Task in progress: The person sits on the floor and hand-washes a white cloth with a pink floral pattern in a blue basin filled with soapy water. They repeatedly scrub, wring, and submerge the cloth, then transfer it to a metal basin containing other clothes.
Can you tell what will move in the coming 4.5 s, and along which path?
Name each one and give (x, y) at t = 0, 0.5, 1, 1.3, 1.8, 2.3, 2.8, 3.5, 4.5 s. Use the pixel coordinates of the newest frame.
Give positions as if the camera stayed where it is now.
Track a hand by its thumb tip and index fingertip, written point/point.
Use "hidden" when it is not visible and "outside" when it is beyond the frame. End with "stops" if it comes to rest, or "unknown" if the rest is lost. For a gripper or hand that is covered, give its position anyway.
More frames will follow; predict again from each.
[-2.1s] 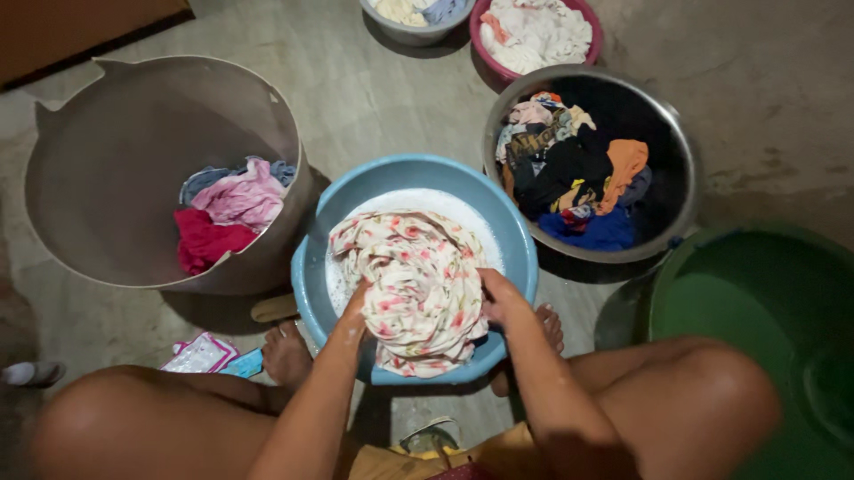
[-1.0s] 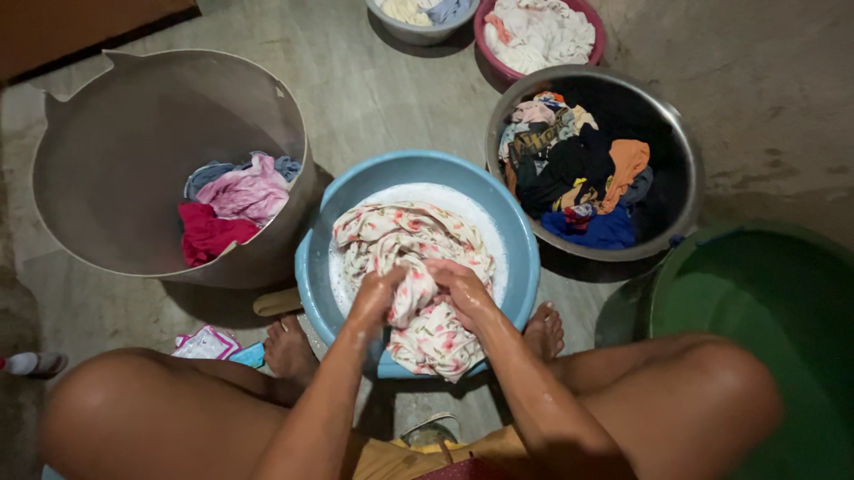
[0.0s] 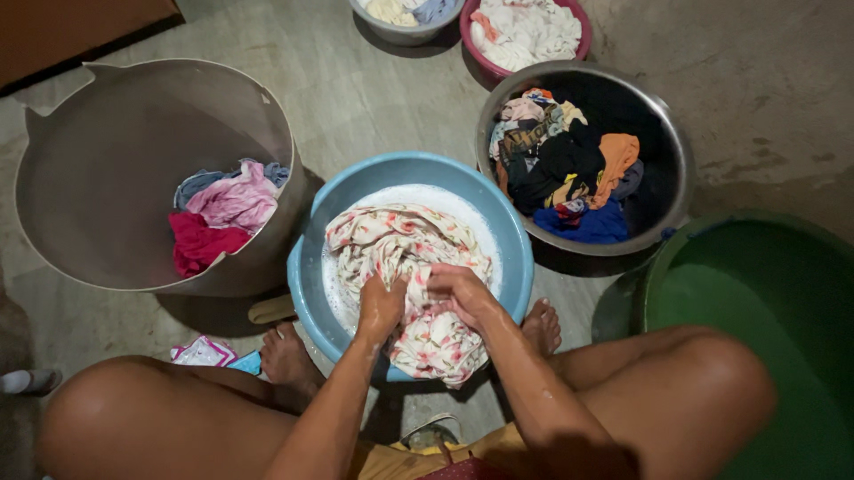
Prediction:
white cloth with pink floral pattern: (415, 283) (417, 279) (412, 274) (424, 265) (402, 241) (370, 215) (398, 245) (414, 251) (471, 204)
left hand: (404, 278)/(405, 273) (390, 272)/(392, 265) (336, 240)/(341, 228) (421, 315)/(411, 254) (376, 231)/(397, 221) (317, 184)/(363, 170) (365, 251)/(367, 269) (438, 201)/(443, 170) (404, 227)/(405, 209)
right hand: (432, 279)/(421, 271) (501, 245)/(505, 242) (434, 308)/(473, 292) (476, 255)/(462, 266) (464, 246)/(462, 233) (385, 239)/(365, 244) (460, 174)/(453, 162) (447, 198)/(455, 170) (575, 142)/(515, 127)

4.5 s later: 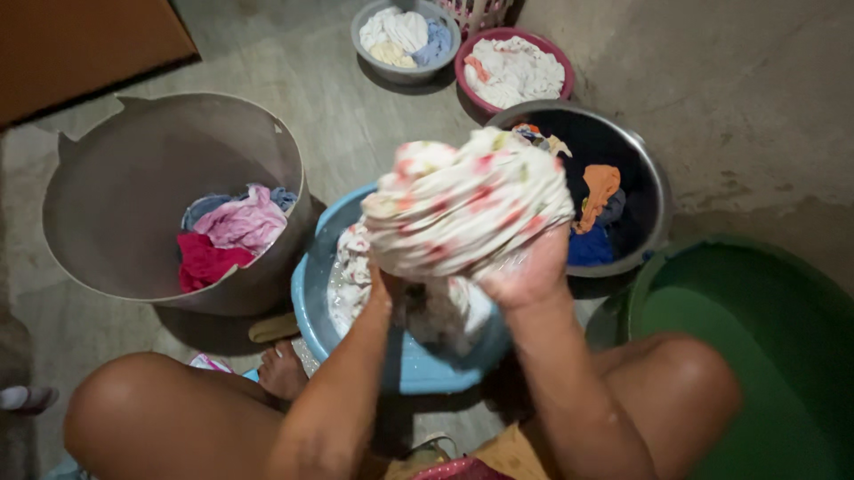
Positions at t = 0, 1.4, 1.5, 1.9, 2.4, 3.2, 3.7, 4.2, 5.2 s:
white cloth with pink floral pattern: (460, 220) (430, 198) (417, 196) (410, 217) (450, 220) (425, 246) (417, 239) (422, 237) (380, 221)
left hand: (398, 244)/(398, 228) (366, 177)/(415, 159) (348, 177)/(398, 155) (338, 235)/(350, 221) (366, 247)/(399, 256) (363, 232)/(397, 216) (360, 230)/(388, 207) (383, 254)/(397, 215) (343, 201)/(363, 178)
right hand: (548, 161)/(497, 147) (444, 238)/(438, 221) (454, 226)/(445, 209) (470, 223)/(452, 208) (509, 216)/(483, 193) (471, 248)/(444, 237) (474, 225)/(446, 214) (470, 237)/(441, 228) (459, 262)/(444, 251)

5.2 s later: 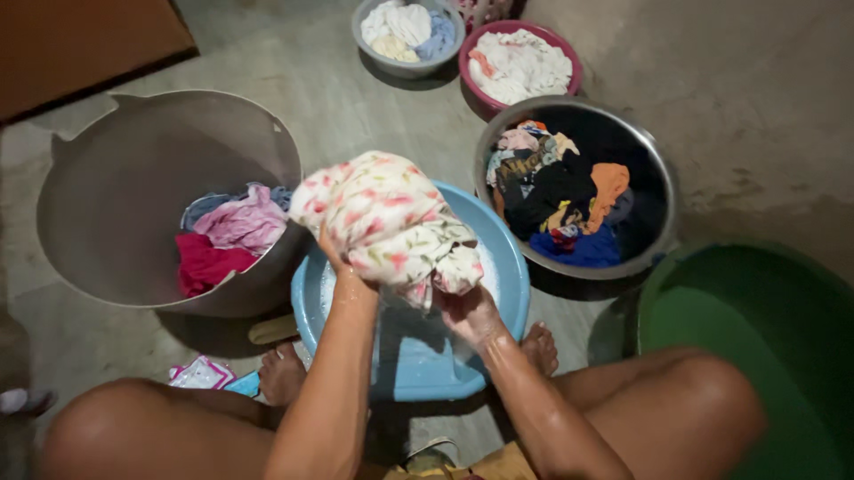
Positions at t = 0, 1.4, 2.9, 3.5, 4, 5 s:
white cloth with pink floral pattern: (384, 224) (417, 271) (425, 227) (461, 271) (463, 286) (447, 287)
left hand: (345, 204)/(367, 179) (383, 240)/(408, 227) (398, 235)/(402, 209) (460, 315)/(475, 286) (473, 370)/(492, 353) (476, 347)/(495, 338)
right hand: (467, 266)/(451, 254) (411, 312)/(412, 269) (500, 221)/(455, 211) (477, 205)/(437, 208) (447, 198)/(417, 206) (430, 237)/(432, 249)

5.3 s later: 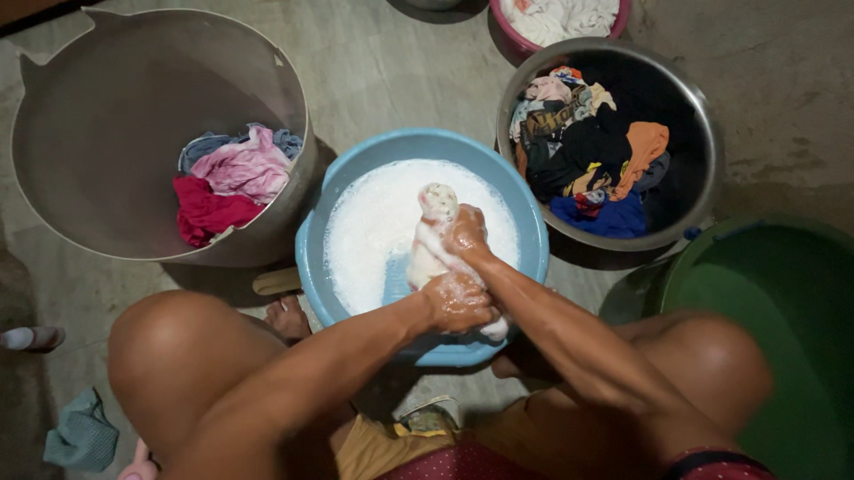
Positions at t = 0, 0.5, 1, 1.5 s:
white cloth with pink floral pattern: (447, 256) (448, 252) (356, 176) (189, 136)
left hand: (474, 317)/(494, 313) (467, 307)/(487, 307) (331, 215)/(302, 180) (152, 167)/(112, 161)
right hand: (429, 208)/(440, 220) (428, 210)/(448, 221) (405, 122)/(368, 135) (261, 134)/(265, 91)

